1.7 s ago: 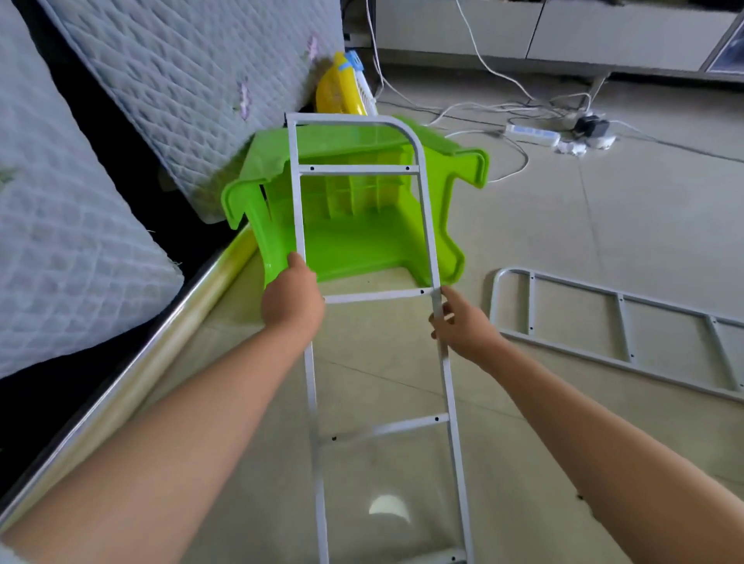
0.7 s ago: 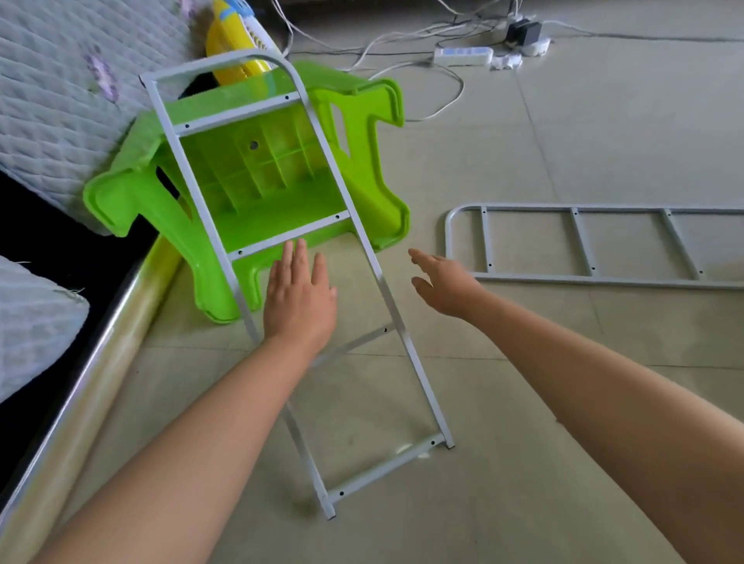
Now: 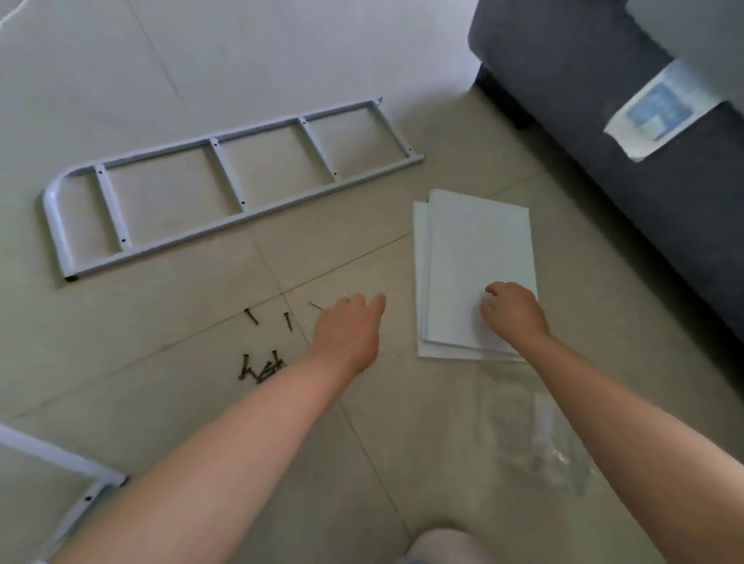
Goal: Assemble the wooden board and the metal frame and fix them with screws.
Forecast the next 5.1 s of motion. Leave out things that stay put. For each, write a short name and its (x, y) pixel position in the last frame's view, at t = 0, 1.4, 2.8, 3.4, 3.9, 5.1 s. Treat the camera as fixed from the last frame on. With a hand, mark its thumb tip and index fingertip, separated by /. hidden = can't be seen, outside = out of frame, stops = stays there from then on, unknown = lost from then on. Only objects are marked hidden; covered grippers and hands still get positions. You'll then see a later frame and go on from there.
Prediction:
white ladder-shaped metal frame: (52, 477) (52, 477) (52, 477) outside hidden hidden
white wooden board: (479, 270) (216, 243) outside outside outside outside
left hand: (369, 318)/(379, 288) (119, 319)/(119, 298) outside outside outside outside
right hand: (486, 303)/(490, 296) (264, 212)/(290, 195) outside outside outside outside

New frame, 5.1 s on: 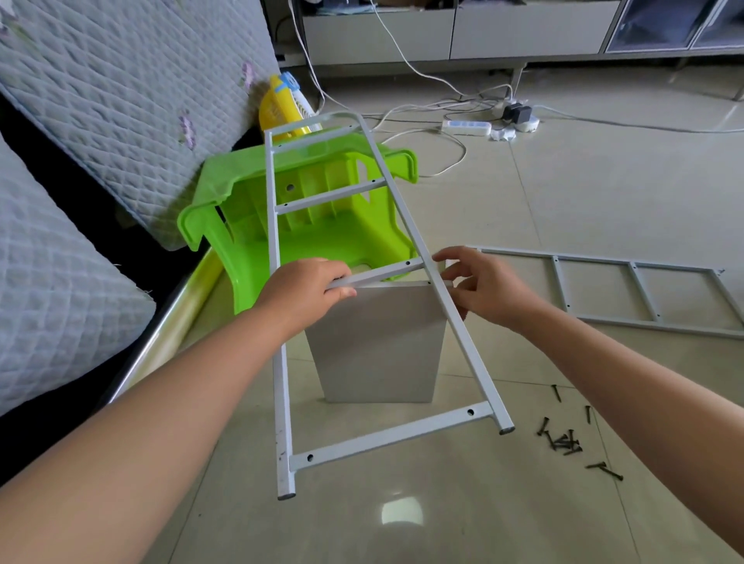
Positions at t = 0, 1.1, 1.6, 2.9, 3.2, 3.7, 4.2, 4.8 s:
white ladder-shaped metal frame: (346, 244) (336, 252) (339, 262) (328, 253) (329, 252) (327, 254) stops
white wooden board: (378, 343) (358, 340) (363, 345) (348, 341) (349, 340) (361, 342) (324, 335) (324, 335)
left hand: (356, 281)/(347, 275) (330, 290)/(329, 292) (288, 313)/(281, 307) (288, 307)/(259, 313) (294, 309)/(271, 304) (384, 277)/(377, 262) (433, 261)/(396, 238) (421, 265)/(398, 229)
right hand: (444, 289)/(432, 260) (414, 273)/(409, 269) (418, 282)/(415, 276) (398, 271)/(415, 278) (402, 267)/(393, 255) (448, 266)/(416, 264) (518, 324)/(507, 331) (557, 420)/(551, 419)

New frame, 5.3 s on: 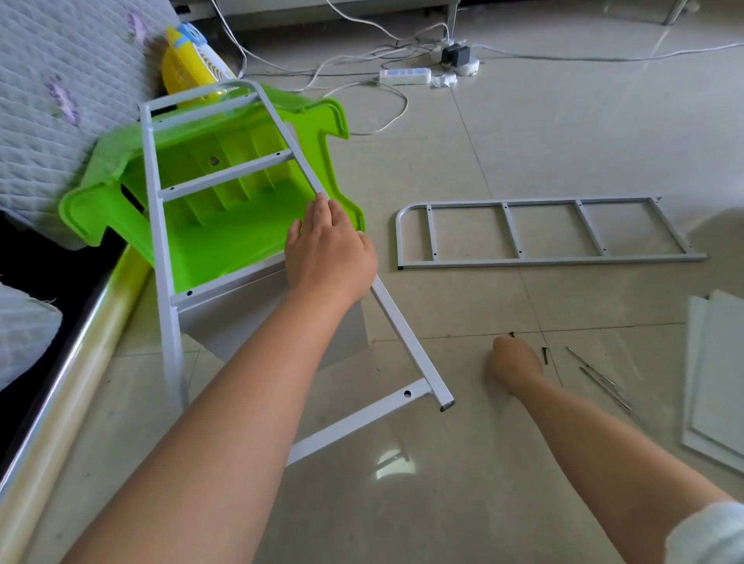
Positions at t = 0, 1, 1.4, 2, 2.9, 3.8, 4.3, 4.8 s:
white wooden board: (253, 320) (294, 321) (293, 321) (270, 324) (263, 330) (246, 334) (237, 334) (226, 335)
black screw: hidden (347, 214) (342, 199) (345, 210) hidden (318, 244) stops
left hand: (350, 228)/(324, 193) (277, 250)/(269, 262) (252, 265)/(268, 258) (260, 270)/(232, 280) (263, 273)/(238, 287) (251, 272)/(242, 226) stops
right hand: (509, 358)/(502, 368) (363, 210)/(343, 207) (354, 205)/(332, 199) (347, 216)/(339, 211) (348, 214)/(335, 204) (321, 233)/(310, 228) (327, 227)/(326, 236) (323, 234)/(324, 238)

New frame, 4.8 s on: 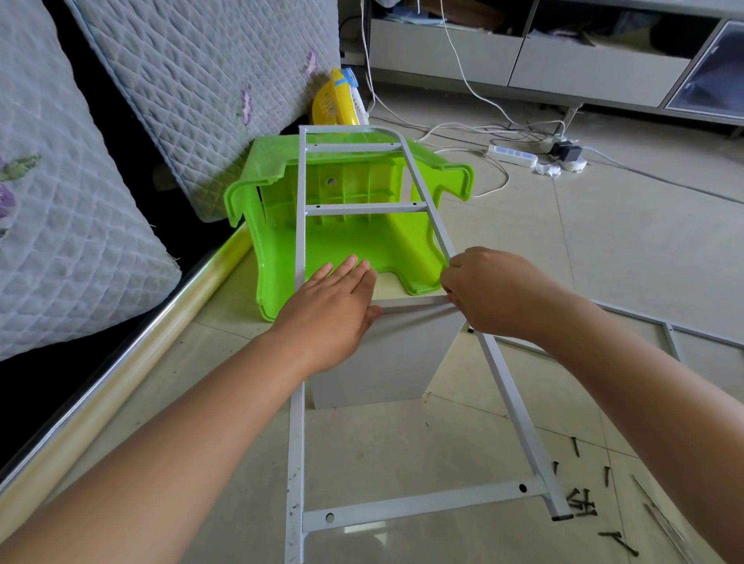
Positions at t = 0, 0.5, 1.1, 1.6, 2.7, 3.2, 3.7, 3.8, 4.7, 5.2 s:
white wooden board: (384, 355) (393, 356) (438, 365) (438, 365) (438, 365) (417, 370) (414, 355) (414, 354) (452, 333) (390, 340)
clear-handled screwdriver: (667, 533) (667, 533) (667, 533) (670, 531) (574, 266) (526, 253) (517, 251) (514, 250) (523, 225) (474, 231)
left hand: (378, 298)/(377, 257) (382, 303)/(377, 258) (494, 309)/(473, 271) (491, 313)/(474, 279) (486, 282)/(460, 257) (392, 295)/(397, 296) (385, 295)/(391, 299) (385, 294)/(392, 297) (404, 304)/(386, 312) (410, 295)/(402, 291)
right hand: (451, 285)/(447, 287) (461, 278)/(483, 290) (572, 382)/(572, 392) (678, 537)/(685, 541) (578, 252)/(579, 266) (550, 200)/(547, 222) (534, 202)/(530, 217) (521, 203)/(519, 219) (459, 209)/(491, 211) (467, 212)/(470, 219)

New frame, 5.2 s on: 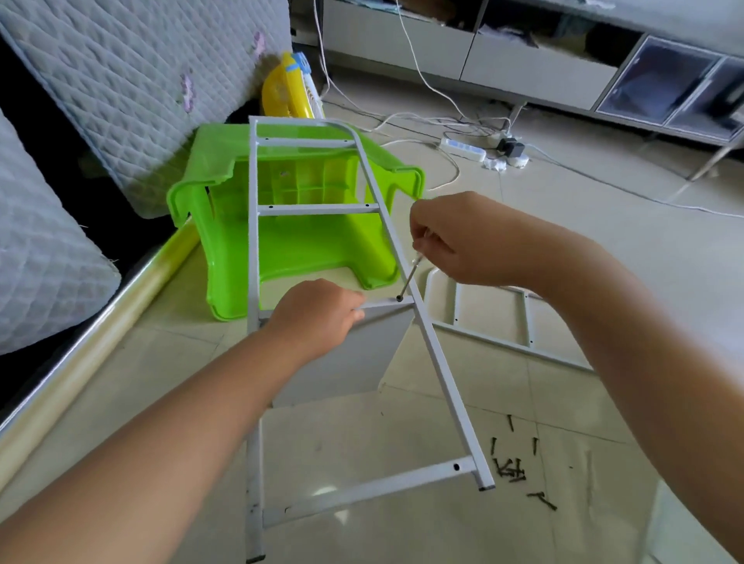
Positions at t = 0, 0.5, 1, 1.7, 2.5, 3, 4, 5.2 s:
white ladder-shaped metal frame: (325, 265) (325, 266) (327, 269) (326, 268) (327, 273) (332, 286) (327, 291) (332, 293)
white wooden board: (343, 358) (339, 361) (348, 368) (362, 368) (342, 365) (340, 379) stops
black screw: (399, 299) (400, 302) (399, 302) (397, 299) (400, 304) (406, 320) (410, 324) (415, 327)
clear-handled screwdriver: (417, 261) (414, 264) (421, 270) (430, 275) (411, 271) (418, 288) (426, 308) (429, 315)
left hand: (363, 300)/(357, 294) (365, 301)/(361, 296) (362, 300)/(355, 298) (348, 300)/(345, 301) (300, 357)/(304, 342) (323, 320)/(315, 325) (338, 330)/(319, 344) (338, 333)/(322, 342)
right hand: (414, 231)/(417, 234) (429, 245)/(427, 241) (398, 225)/(422, 232) (423, 236)/(432, 246) (409, 241)/(408, 238) (400, 257)/(420, 260) (420, 272)/(449, 279) (426, 269)/(442, 280)

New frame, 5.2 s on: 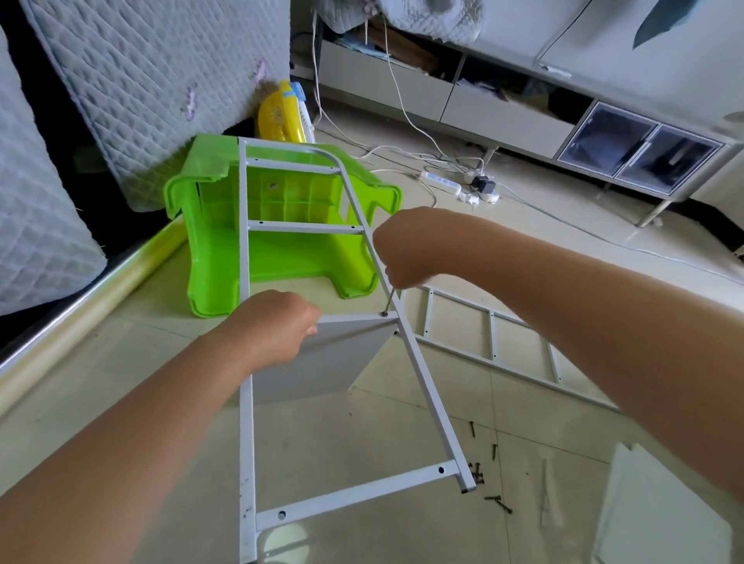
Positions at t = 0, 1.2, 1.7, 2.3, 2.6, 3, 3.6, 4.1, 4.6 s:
white ladder-shaped metal frame: (312, 281) (310, 278) (315, 284) (321, 283) (321, 286) (319, 286) (327, 289) (313, 282) (310, 277)
white wooden board: (316, 361) (312, 361) (337, 364) (284, 346) (284, 346) (284, 346) (284, 346) (315, 360) (302, 358)
clear-handled screwdriver: (393, 288) (399, 285) (439, 281) (447, 458) (429, 464) stops
black screw: (456, 449) (456, 449) (456, 449) (456, 449) (456, 449) (445, 419) (426, 366) (370, 287) (327, 283)
left hand: (314, 318)/(298, 325) (305, 312)/(292, 322) (341, 321)/(336, 302) (398, 334)/(391, 284) (413, 333)/(394, 286) (413, 323)/(400, 285) (437, 335)/(403, 285) (289, 321)/(285, 303) (254, 312)/(245, 322)
right hand: (394, 257)/(406, 263) (404, 260)/(419, 275) (446, 253)/(455, 273) (461, 470)/(455, 460) (444, 484)/(436, 472) (464, 440)/(464, 443) (432, 350)/(424, 349) (377, 270)/(368, 272) (337, 271)/(342, 277)

